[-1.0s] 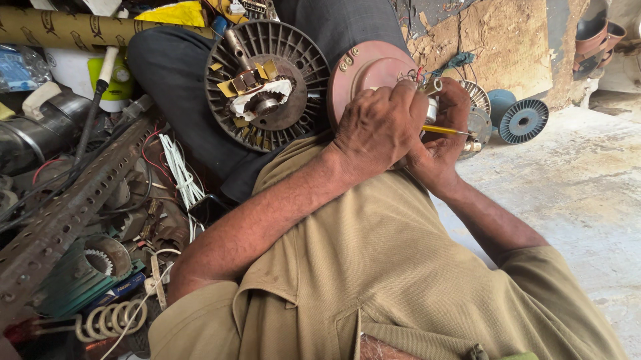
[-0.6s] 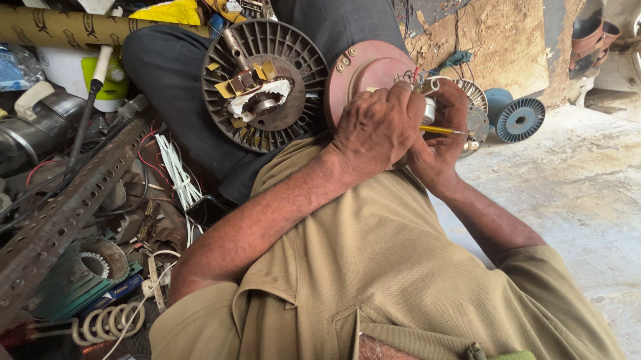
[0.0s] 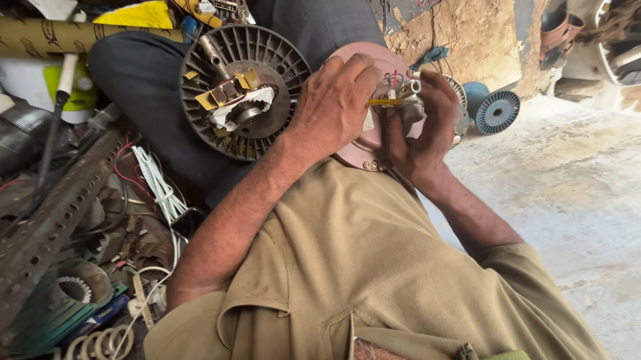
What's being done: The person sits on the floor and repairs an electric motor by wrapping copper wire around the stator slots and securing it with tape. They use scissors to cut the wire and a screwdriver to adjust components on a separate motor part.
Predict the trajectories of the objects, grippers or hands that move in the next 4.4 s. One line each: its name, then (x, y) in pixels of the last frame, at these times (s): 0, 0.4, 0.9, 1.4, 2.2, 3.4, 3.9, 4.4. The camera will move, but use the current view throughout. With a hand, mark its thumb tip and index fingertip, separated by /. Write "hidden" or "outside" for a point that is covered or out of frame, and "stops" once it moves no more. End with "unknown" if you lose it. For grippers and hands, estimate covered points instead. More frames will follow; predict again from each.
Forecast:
pink round motor housing with shaft: (373, 106) (372, 104) (374, 103) (374, 103) (361, 96) stops
yellow-handled screwdriver: (384, 102) (391, 103) (398, 99) (398, 91) (372, 103) (361, 96) stops
silver cylindrical capacitor: (413, 110) (416, 94) (417, 80) (408, 71) (390, 76) (382, 75) stops
left hand: (363, 91)/(377, 74) (371, 90)/(380, 67) (377, 90)/(390, 56) (379, 82)/(395, 50) (377, 105)/(381, 61) (394, 106)/(370, 67) (399, 110)/(373, 65) (398, 112)/(372, 66)
right hand: (395, 106)/(419, 88) (401, 107)/(407, 104) (411, 103)/(419, 98) (417, 99)/(424, 87) (406, 91)/(401, 86) (401, 92)/(395, 91) (406, 86)/(400, 83) (404, 83)/(398, 82)

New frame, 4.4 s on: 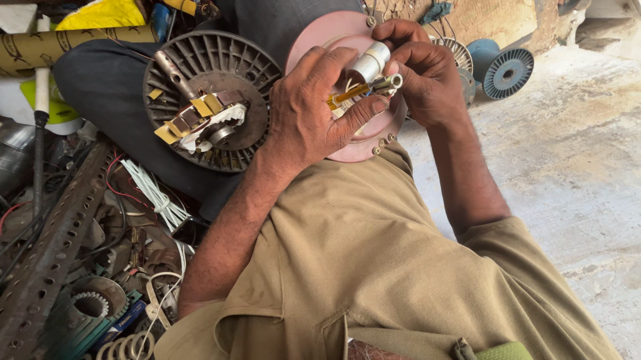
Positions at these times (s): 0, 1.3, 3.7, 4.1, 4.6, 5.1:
pink round motor housing with shaft: (346, 87) (352, 80) (356, 77) (352, 79) outside outside
yellow-handled screwdriver: (349, 95) (367, 103) (379, 102) (363, 99) outside outside
silver cylindrical capacitor: (370, 62) (393, 24) hidden hidden hidden outside
left hand: (385, 109)/(354, 57) (369, 114)/(360, 70) (379, 112)/(360, 63) (368, 109)/(357, 65) outside outside
right hand: (391, 71)/(386, 69) (421, 38)/(414, 31) outside (377, 86)/(369, 70) outside outside

